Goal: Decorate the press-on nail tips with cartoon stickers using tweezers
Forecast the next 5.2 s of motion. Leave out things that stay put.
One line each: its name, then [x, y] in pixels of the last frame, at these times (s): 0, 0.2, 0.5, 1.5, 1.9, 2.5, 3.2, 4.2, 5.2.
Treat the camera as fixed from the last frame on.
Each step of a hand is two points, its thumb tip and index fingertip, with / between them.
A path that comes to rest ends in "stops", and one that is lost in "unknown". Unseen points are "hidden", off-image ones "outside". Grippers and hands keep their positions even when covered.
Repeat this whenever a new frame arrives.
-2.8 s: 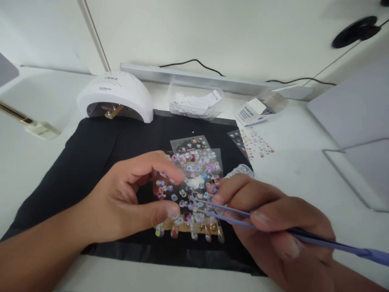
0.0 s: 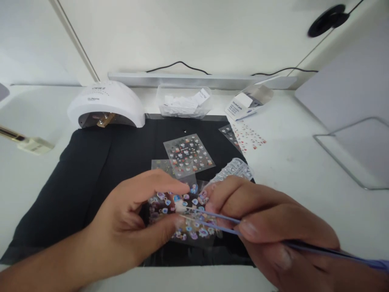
purple tweezers: [277, 241] [279, 240] [273, 239] [294, 230] [301, 246] [283, 248] [274, 242] [269, 238] [262, 229]
clear sheet of blue and purple cartoon stickers: [181, 209] [177, 205] [177, 205] [177, 198] [181, 201] [180, 198] [181, 200] [184, 205] [179, 203]
left hand: [178, 213]/[191, 194] [177, 210]/[190, 196] [179, 206]/[191, 198] [181, 207]/[188, 197] [177, 201]/[187, 192] [175, 203]/[188, 196] [174, 207]/[188, 205] [176, 214]/[186, 207] [174, 208]/[186, 199]
right hand: [269, 254]/[238, 236] [273, 260]/[243, 239] [269, 253]/[237, 236] [277, 234]/[258, 232] [271, 242]/[247, 242] [267, 250]/[243, 247] [261, 244]/[236, 246] unknown

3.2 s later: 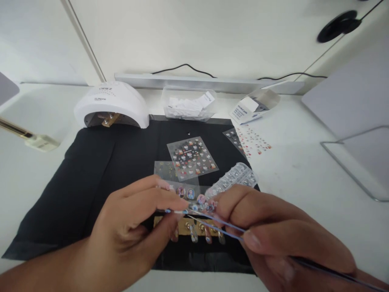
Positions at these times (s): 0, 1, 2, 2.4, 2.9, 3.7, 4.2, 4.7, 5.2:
purple tweezers: [283, 254] [278, 250] [270, 240] [279, 227] [265, 200] [247, 196] [240, 195] stops
clear sheet of blue and purple cartoon stickers: [185, 204] [188, 210] [183, 207] [178, 200] [161, 177] stops
left hand: [177, 211]/[192, 209] [178, 218]/[190, 212] [177, 212]/[189, 204] [175, 201]/[181, 190] [156, 171]/[158, 151] [191, 234]/[186, 229] stops

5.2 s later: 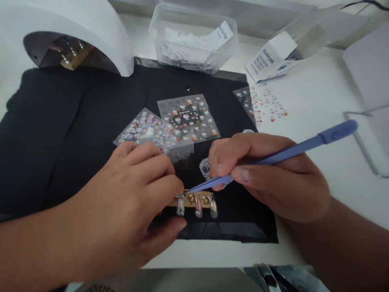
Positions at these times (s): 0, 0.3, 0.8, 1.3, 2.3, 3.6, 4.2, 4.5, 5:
purple tweezers: [266, 162] [266, 162] [268, 162] [268, 161] [309, 155] [334, 153] [347, 149] [348, 148] hidden
left hand: [180, 205]/[179, 199] [179, 205]/[178, 201] [182, 209]/[182, 206] [184, 207]/[183, 207] [182, 209]/[187, 204] [167, 184]/[195, 199] [171, 184]/[192, 210] [169, 185]/[190, 210] [170, 185]/[188, 207]
right hand: [230, 168]/[221, 175] [228, 167]/[221, 176] [226, 168]/[221, 175] [223, 168]/[220, 175] [248, 160]/[253, 165] [263, 155]/[271, 162] [267, 151]/[275, 158] [272, 151]/[272, 157] [290, 153]/[275, 158]

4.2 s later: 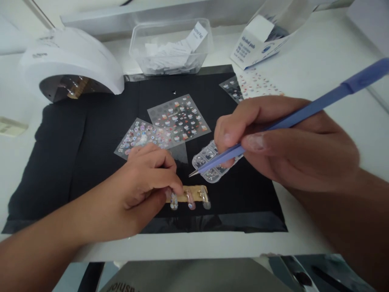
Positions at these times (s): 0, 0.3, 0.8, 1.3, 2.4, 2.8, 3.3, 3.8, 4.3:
left hand: [163, 181]/[184, 202] [162, 182]/[182, 203] [163, 182]/[181, 201] [159, 176]/[183, 190] [148, 150]/[141, 121] [146, 149]/[147, 116] [128, 152]/[100, 74] [140, 171]/[88, 94] unknown
right hand: [226, 139]/[230, 144] [227, 138]/[228, 143] [233, 137]/[229, 144] [239, 136]/[233, 142] unknown

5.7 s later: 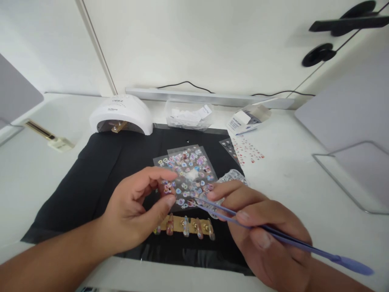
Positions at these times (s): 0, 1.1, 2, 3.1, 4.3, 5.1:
purple tweezers: [272, 231] [261, 230] [253, 241] [240, 238] [245, 241] [253, 235]
clear sheet of blue and purple cartoon stickers: [188, 178] [187, 214] [186, 204] [184, 210] [186, 216] [188, 215]
left hand: [170, 196]/[179, 179] [173, 198]/[185, 181] [176, 206]/[185, 194] [179, 208]/[185, 209] [179, 213]/[186, 215] [180, 217]/[186, 203]
right hand: [256, 233]/[237, 222] [250, 234]/[229, 227] [246, 249]/[223, 235] [240, 252]/[216, 238] [245, 255]/[221, 242] [250, 242]/[228, 233]

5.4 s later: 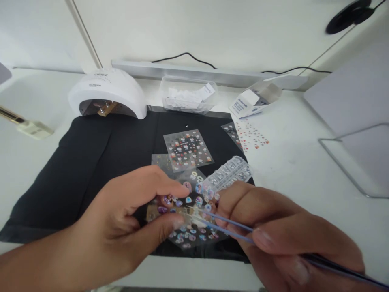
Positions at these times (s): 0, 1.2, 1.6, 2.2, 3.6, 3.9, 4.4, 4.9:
purple tweezers: hidden [269, 250] [266, 251] [273, 221] [272, 233] [273, 238] [272, 239] [271, 236]
clear sheet of blue and purple cartoon stickers: [193, 211] [189, 201] stops
left hand: [175, 212]/[192, 198] [173, 205]/[186, 191] [174, 202]/[187, 199] [173, 201]/[185, 180] [173, 207]/[182, 193] [174, 208]/[185, 203] [175, 210]/[185, 206] [176, 208]/[187, 202]

